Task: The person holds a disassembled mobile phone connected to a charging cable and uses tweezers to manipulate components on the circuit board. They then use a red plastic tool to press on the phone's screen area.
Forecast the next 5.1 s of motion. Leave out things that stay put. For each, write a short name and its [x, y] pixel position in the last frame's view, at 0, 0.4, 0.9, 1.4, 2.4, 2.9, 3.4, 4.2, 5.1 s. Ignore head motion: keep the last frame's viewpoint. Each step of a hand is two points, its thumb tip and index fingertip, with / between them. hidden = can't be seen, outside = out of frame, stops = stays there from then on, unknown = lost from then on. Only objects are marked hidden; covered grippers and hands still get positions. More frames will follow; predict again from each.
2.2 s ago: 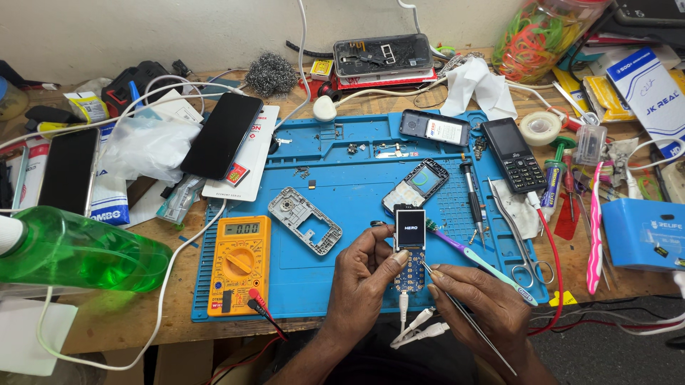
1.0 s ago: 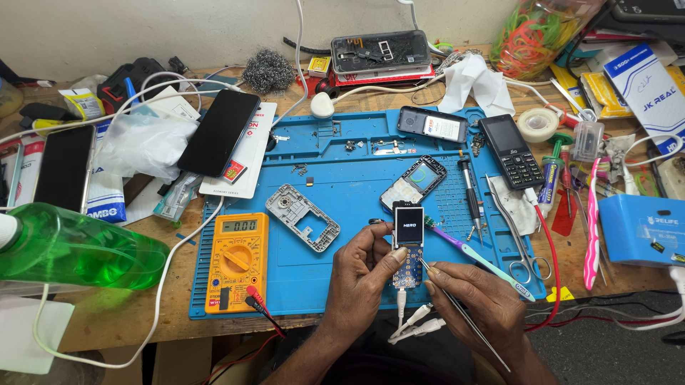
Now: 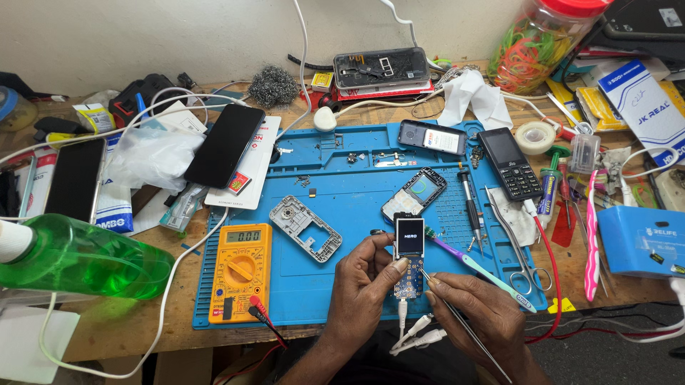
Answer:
phone circuit board with screen: [409, 257] [409, 256] [410, 256] [409, 256] [410, 256] [410, 258] [406, 252] [408, 247] [440, 242]
metal tweezers: [466, 325] [465, 323] [465, 324] [465, 324] [466, 325] [463, 325] [544, 278] [498, 219] [498, 219]
white multi-head charging cable: [404, 337] [403, 335] [403, 335] [404, 335] [403, 335] [404, 339] [405, 331] [404, 327] [435, 323]
left hand: [405, 261]/[404, 242] [404, 260]/[404, 242] [405, 260]/[404, 241] [405, 260]/[405, 241] [404, 262]/[404, 242] [406, 263]/[405, 243] [401, 259]/[400, 238] [401, 255]/[400, 233] [380, 265]/[375, 243]
right hand: [428, 295]/[435, 281] [427, 295]/[432, 281] [428, 294]/[433, 280] [427, 294]/[434, 281] [427, 295]/[433, 281] [428, 296]/[435, 282] [502, 257]/[508, 236] [429, 282]/[427, 259] [453, 270]/[453, 249]

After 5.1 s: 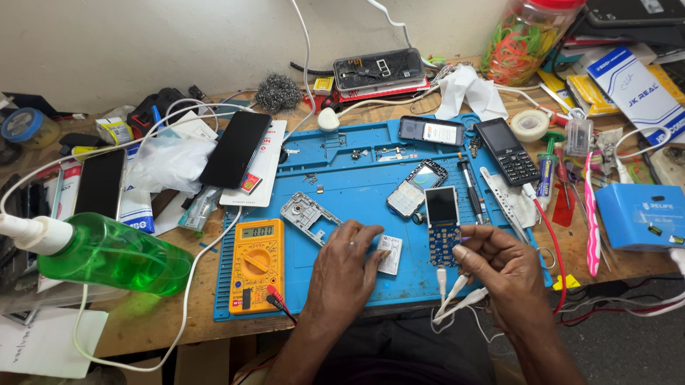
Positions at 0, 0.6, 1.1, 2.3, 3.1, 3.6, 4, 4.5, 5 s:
phone circuit board with screen: [444, 227] [396, 235] [384, 238] [389, 223] [398, 227] stops
red phone battery: [249, 183] [249, 183] [249, 183] [364, 161] [441, 202] [399, 225] [399, 231] stops
white multi-head charging cable: [444, 305] [421, 302] [400, 300] [415, 303] [421, 305] [423, 303] [420, 303] [422, 304] [419, 308]
left hand: [387, 251]/[380, 230] [394, 257]/[414, 242] [374, 242]/[382, 219] [386, 249]/[384, 209] [394, 248]/[392, 209] [389, 251]/[396, 211] [396, 243]/[396, 212] stops
right hand: [458, 251]/[457, 233] [406, 278]/[397, 249] [367, 203]/[354, 179] [372, 176]/[360, 163] [450, 219]/[439, 193] [405, 209]/[394, 203] [407, 221]/[397, 211] [404, 234]/[395, 211] [408, 243]/[395, 213]

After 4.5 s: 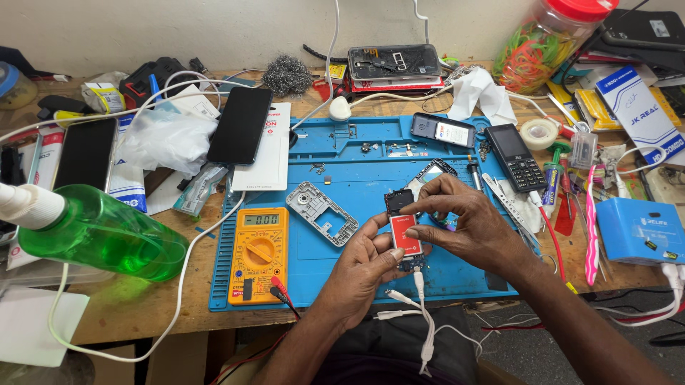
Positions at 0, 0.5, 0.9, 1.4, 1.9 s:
phone circuit board with screen: [406, 230] [407, 231] [416, 234] [437, 225] [434, 235]
red phone battery: [406, 235] [406, 239] [418, 245] hidden hidden
white multi-head charging cable: [424, 311] [421, 315] [437, 328] [442, 308] [426, 317]
left hand: [403, 247]/[399, 214] [403, 250]/[404, 216] [390, 234]/[418, 224] [430, 261]/[427, 229] [432, 252]/[430, 229]
right hand: [410, 238]/[403, 213] [415, 247]/[404, 215] [410, 269]/[419, 215] [447, 246]/[451, 207] [444, 253]/[440, 221]

